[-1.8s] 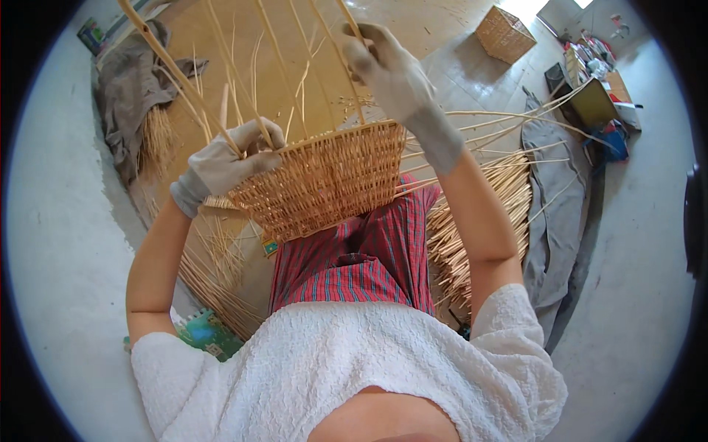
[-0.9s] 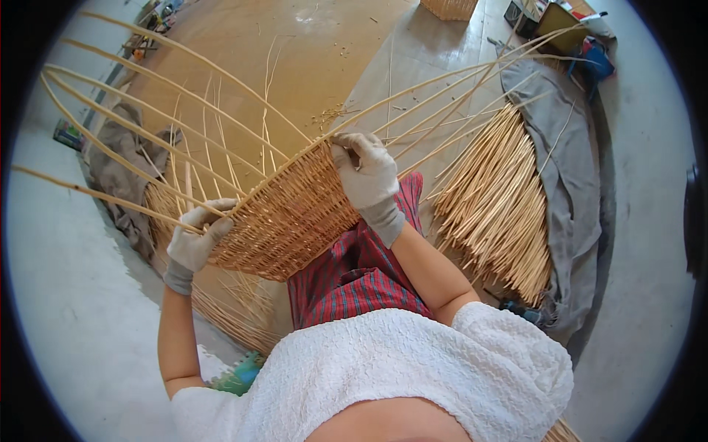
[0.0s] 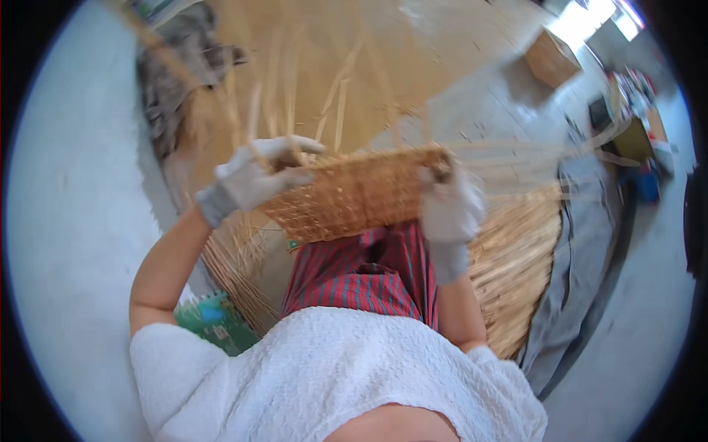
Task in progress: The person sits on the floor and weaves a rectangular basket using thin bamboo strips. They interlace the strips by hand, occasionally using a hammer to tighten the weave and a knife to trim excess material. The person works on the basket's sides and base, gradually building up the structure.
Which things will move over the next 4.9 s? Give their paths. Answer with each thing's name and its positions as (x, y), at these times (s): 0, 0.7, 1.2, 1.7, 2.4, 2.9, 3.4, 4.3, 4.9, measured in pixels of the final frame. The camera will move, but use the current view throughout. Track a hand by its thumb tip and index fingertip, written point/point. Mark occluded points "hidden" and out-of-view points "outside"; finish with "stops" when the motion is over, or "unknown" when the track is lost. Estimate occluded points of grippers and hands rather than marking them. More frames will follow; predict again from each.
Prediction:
partly woven rectangular basket: (352, 193) (341, 202) (331, 202) (328, 201) (336, 193) (326, 202) (335, 198) (335, 195) (330, 199)
left hand: (305, 177)/(311, 159) (309, 202)/(310, 170) (306, 198)/(296, 181) (311, 184)/(300, 152) (307, 184)/(294, 147) (301, 187)/(284, 154) (328, 179)/(315, 162) (329, 179)/(321, 146) (324, 182)/(312, 151)
right hand: (420, 173)/(444, 155) (435, 152)/(423, 177) (439, 181)/(424, 170) (314, 89)/(316, 64) (158, 102)/(120, 35) (429, 148)/(428, 136) (392, 209)/(387, 201) (470, 16)/outside (468, 132)/(464, 118)

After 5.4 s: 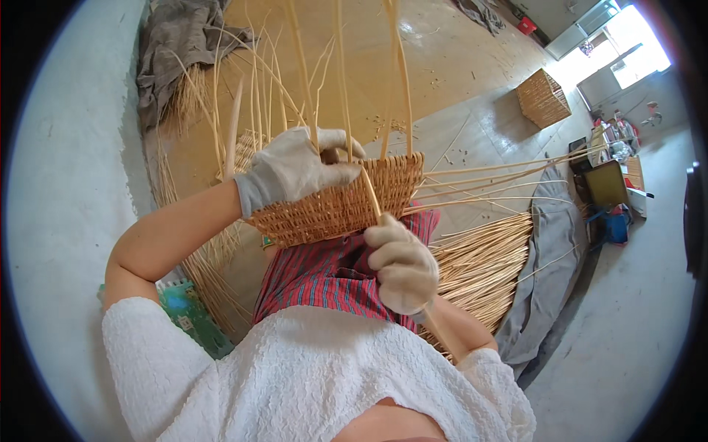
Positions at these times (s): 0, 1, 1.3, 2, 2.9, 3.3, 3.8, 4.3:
partly woven rectangular basket: (332, 203) (338, 210) (343, 203) (319, 203) (313, 207) (304, 212) (311, 209) (310, 204)
left hand: (356, 175)/(350, 155) (358, 189)/(364, 155) (354, 185)/(354, 153) (361, 161)/(360, 137) (352, 172)/(342, 139) (348, 159)/(340, 136) (347, 163)/(340, 133) (367, 172)/(349, 147)
right hand: (400, 236)/(396, 235) (438, 62)/(423, 17) (483, 174)/(493, 158) (427, 194)/(422, 184) (369, 144)/(376, 72) (347, 165)/(360, 133) (342, 25)/outside (467, 132)/(451, 119)

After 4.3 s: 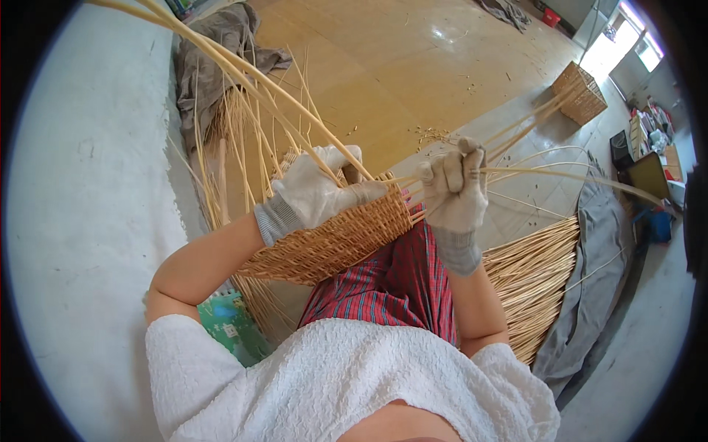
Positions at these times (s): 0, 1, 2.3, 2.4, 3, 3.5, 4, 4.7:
partly woven rectangular basket: (326, 234) (336, 232) (341, 229) (345, 226) (341, 230) (346, 230) (358, 230) (348, 238)
left hand: (377, 202)/(363, 177) (384, 184)/(375, 160) (378, 192)/(373, 166) (377, 192)/(372, 166) (376, 198)/(374, 176) (389, 202)/(382, 178) (389, 204)/(380, 178) (342, 169)/(339, 151)
right hand: (482, 151)/(463, 139) (329, 80)/(325, 68) (390, 194)/(392, 175) (390, 196)/(393, 178) (384, 206)/(391, 188) (388, 210)/(391, 188) (406, 182)/(407, 150) (434, 235)/(436, 214)

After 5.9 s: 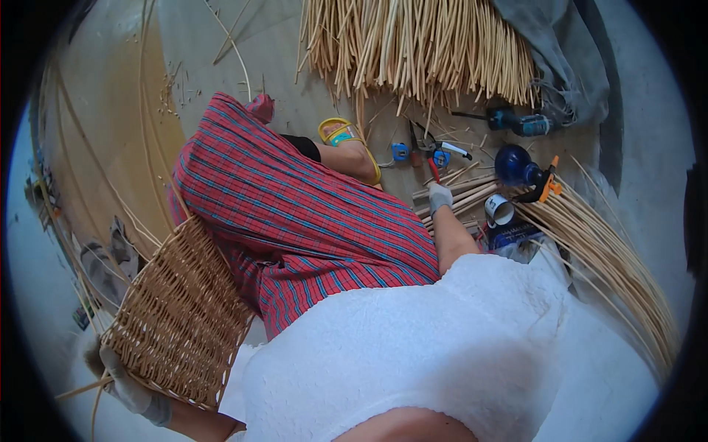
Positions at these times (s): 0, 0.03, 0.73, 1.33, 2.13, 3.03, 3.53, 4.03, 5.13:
partly woven rectangular basket: (180, 318) (181, 319) (164, 343) (158, 381) (159, 367) (156, 370) (147, 371) (146, 366) (171, 342)
thick wooden stick: (456, 188) (456, 186) (354, 93) (73, 310) (79, 331) (82, 340) (80, 343) (86, 344) hidden
left hand: (102, 352)/(104, 340) (102, 353)/(104, 341) (126, 338)/(118, 337) (134, 349)/(100, 336) (122, 332)/(99, 320) (120, 337)/(108, 327) (100, 341)/(114, 334) (107, 354)/(92, 315) (116, 314)/(109, 307)
right hand: (430, 186)/(435, 190) (430, 184)/(434, 189) (352, 103)/(346, 99) (72, 316)/(80, 311) unknown

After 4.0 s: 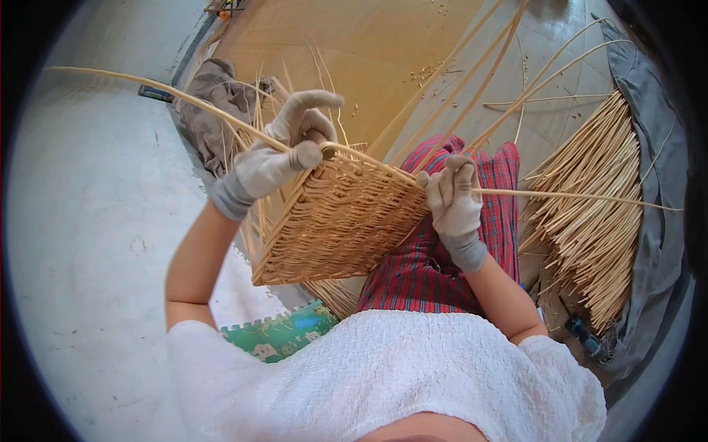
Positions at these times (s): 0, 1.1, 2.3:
left hand: (329, 157)/(341, 118) (340, 148)/(337, 134) (351, 147)/(347, 135)
right hand: (473, 171)/(447, 166) (363, 156)/(377, 157) (411, 101)/(418, 104)

